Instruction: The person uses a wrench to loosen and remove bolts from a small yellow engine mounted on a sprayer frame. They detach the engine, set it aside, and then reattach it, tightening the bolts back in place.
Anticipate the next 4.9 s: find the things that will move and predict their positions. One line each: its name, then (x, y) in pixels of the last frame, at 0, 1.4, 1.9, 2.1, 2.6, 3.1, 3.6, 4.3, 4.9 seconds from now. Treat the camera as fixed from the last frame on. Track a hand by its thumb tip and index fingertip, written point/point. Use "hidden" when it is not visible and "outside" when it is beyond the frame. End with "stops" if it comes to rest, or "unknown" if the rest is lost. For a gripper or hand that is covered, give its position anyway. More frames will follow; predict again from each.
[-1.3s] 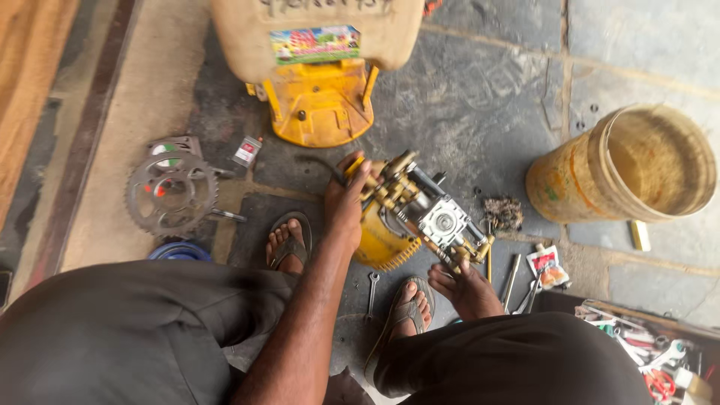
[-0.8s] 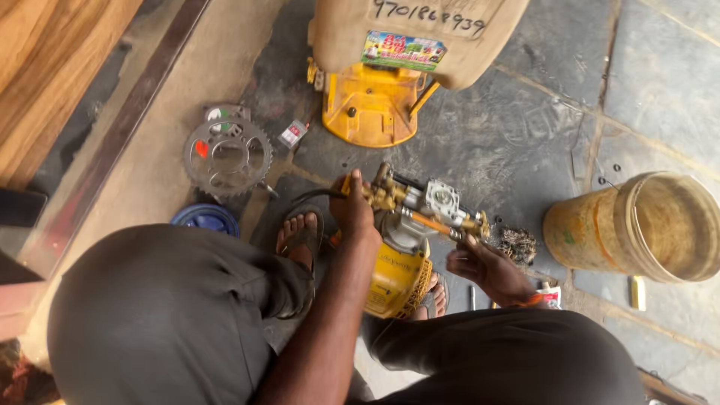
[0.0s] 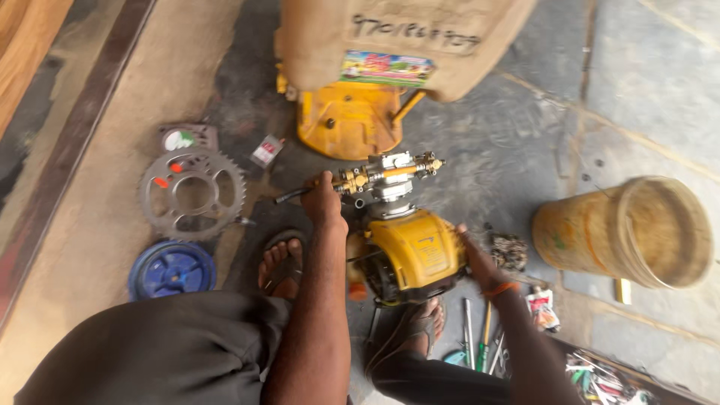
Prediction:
yellow and black engine with pump: (403, 242) (399, 159) (395, 172) (422, 211) (467, 281) (472, 240) (475, 171) (453, 176) (452, 174)
beige sprayer tank with yellow frame: (388, 51) (388, 51) (413, 45) (429, 67) (468, 132) (451, 106) (415, 81) (381, 111) (386, 110)
left hand: (327, 161)/(325, 166) (332, 91)/(316, 94) (329, 88)/(314, 83) (342, 124)/(321, 124) (375, 190)/(347, 205) (378, 161)/(349, 187) (370, 136)/(352, 149) (350, 166)/(329, 182) (350, 177)/(326, 177)
right hand: (463, 225)/(448, 227) (441, 120)/(427, 118) (424, 105)/(414, 105) (439, 142)/(433, 140) (475, 212)/(461, 211) (554, 222)/(526, 218) (522, 196)/(486, 187) (526, 200)/(477, 211) (623, 218)/(620, 196)

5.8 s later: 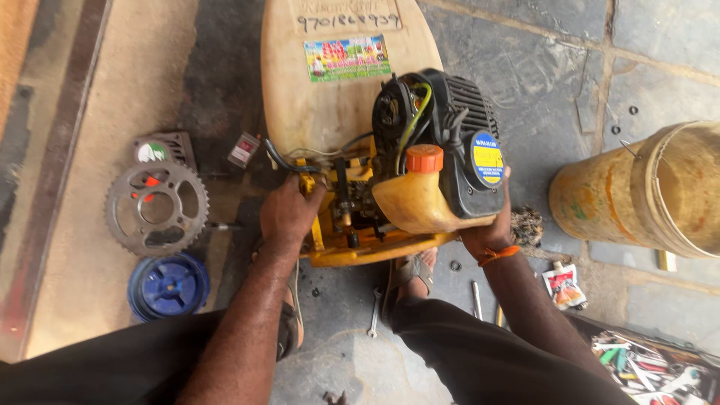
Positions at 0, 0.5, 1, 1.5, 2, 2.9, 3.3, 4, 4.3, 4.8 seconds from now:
yellow and black engine with pump: (434, 155) (435, 147) (432, 148) (430, 149) (430, 150) (443, 147) (448, 154) (452, 144) (454, 141) (460, 145)
left hand: (324, 183)/(304, 185) (374, 194)/(355, 187) (409, 209)/(393, 200) (414, 212)/(394, 205) (416, 217)/(393, 208) (318, 170)/(302, 187) (324, 174)/(309, 197) (326, 173)/(309, 205) (311, 180)/(324, 184) (318, 181)/(323, 180)
right hand: (507, 170)/(466, 158) (513, 169)/(468, 156) (525, 240)/(483, 239) (512, 253)/(473, 251) (506, 253)/(470, 251) (513, 140)/(474, 149) (530, 169)/(483, 157) (533, 158)/(490, 146) (534, 154)/(488, 145) (542, 160)/(496, 149)

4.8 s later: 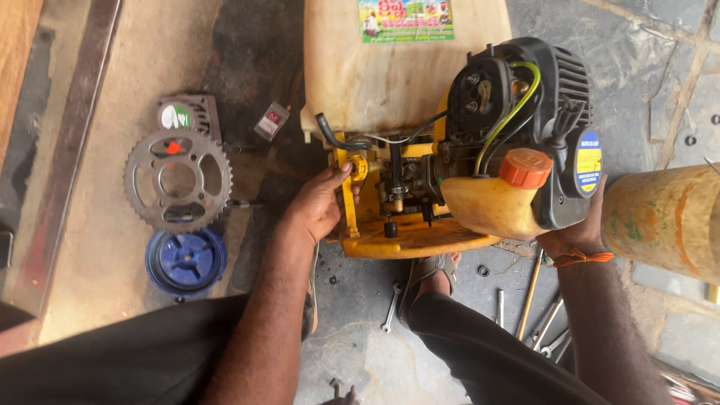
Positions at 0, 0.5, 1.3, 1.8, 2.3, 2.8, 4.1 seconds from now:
yellow and black engine with pump: (514, 143) (508, 141) (487, 149) (477, 150) (473, 143) (471, 142) (457, 140)
left hand: (348, 164)/(354, 162) (358, 150)/(359, 158) (354, 167)/(337, 171) (350, 181)/(355, 200) (344, 167)/(349, 169) (347, 169)/(352, 187) (360, 192)/(354, 198)
right hand: (609, 171)/(554, 150) (605, 170)/(550, 151) (584, 152)/(536, 144) (571, 146)/(525, 146) (563, 144)/(517, 138) (565, 157)/(512, 143) (562, 159)/(512, 142)

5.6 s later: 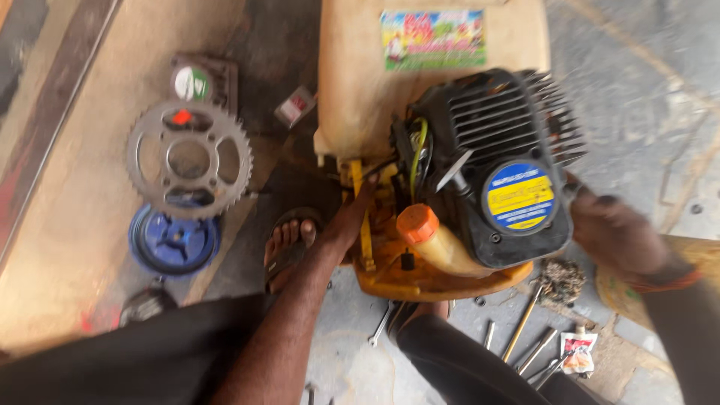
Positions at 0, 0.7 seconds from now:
left hand: (371, 179)/(385, 200) (356, 177)/(365, 186)
right hand: (585, 194)/(551, 169) (564, 157)/(514, 158)

